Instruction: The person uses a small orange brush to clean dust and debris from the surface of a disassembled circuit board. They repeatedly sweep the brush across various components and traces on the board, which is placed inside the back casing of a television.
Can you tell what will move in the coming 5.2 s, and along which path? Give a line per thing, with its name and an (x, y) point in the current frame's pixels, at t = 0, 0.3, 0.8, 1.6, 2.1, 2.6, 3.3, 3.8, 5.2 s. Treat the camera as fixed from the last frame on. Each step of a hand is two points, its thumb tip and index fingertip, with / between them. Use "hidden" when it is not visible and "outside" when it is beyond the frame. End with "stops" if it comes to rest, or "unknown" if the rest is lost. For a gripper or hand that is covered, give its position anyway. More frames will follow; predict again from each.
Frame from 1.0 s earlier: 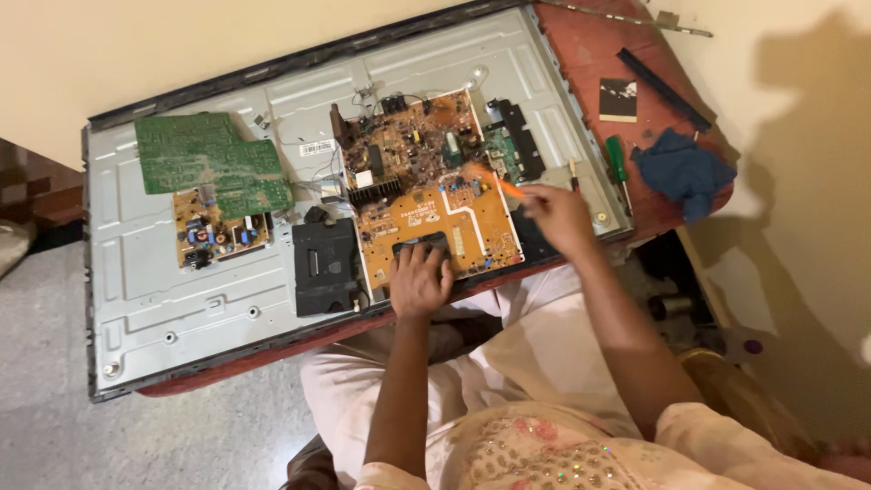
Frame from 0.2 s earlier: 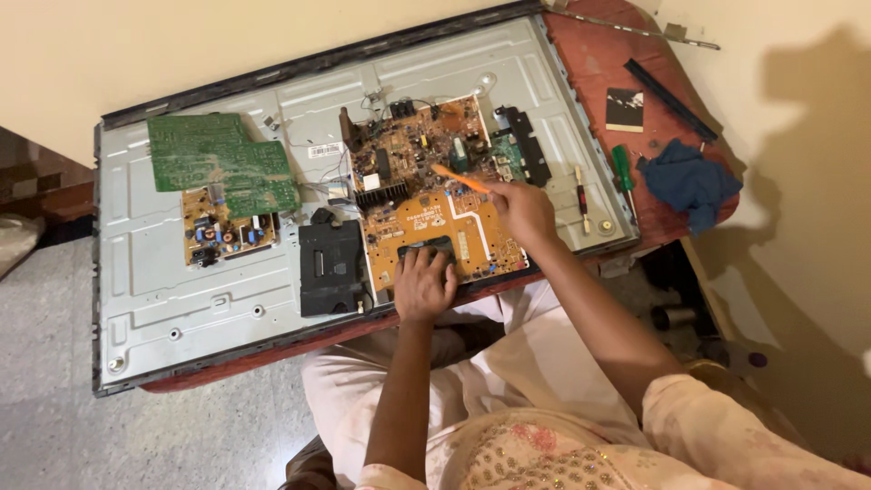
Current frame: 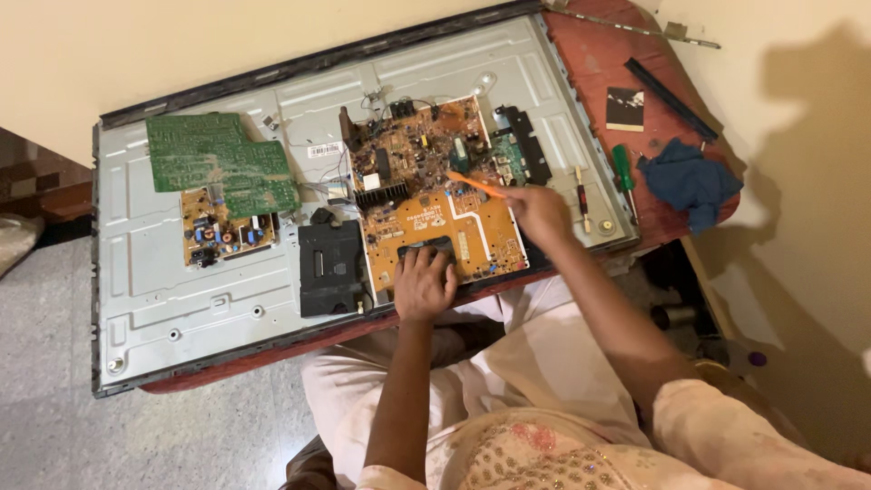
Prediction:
small orange brush: (483, 188) (523, 194) (536, 202) (411, 162) (425, 190) (434, 203) (396, 209) (370, 217) (354, 215)
left hand: (452, 268)/(445, 255) (453, 267)/(446, 254) (451, 267)/(446, 250) (458, 270)/(450, 260) (456, 269)/(448, 262) (450, 261)/(438, 241) (413, 244)/(407, 246) (376, 248)/(370, 254) (355, 254)/(351, 257)
right hand: (507, 203)/(502, 197) (547, 210)/(541, 195) (553, 215)/(552, 203) (430, 179)/(419, 168) (442, 214)/(432, 197) (449, 236)/(443, 213) (443, 261)/(430, 219) (434, 280)/(446, 270) (432, 286)/(434, 268)

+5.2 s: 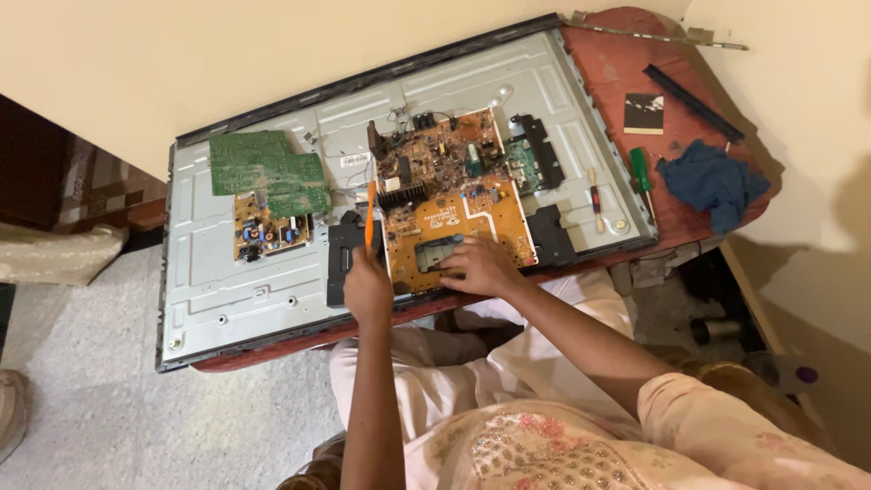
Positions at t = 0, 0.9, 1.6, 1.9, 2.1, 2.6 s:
small orange brush: (370, 218) (394, 237) (375, 254) (383, 241) (387, 260) (396, 270)
left hand: (370, 252)/(369, 256) (391, 270)/(387, 273) (369, 282)/(366, 286) (377, 265)/(375, 274) (382, 284)/(378, 292) (390, 289)/(388, 297)

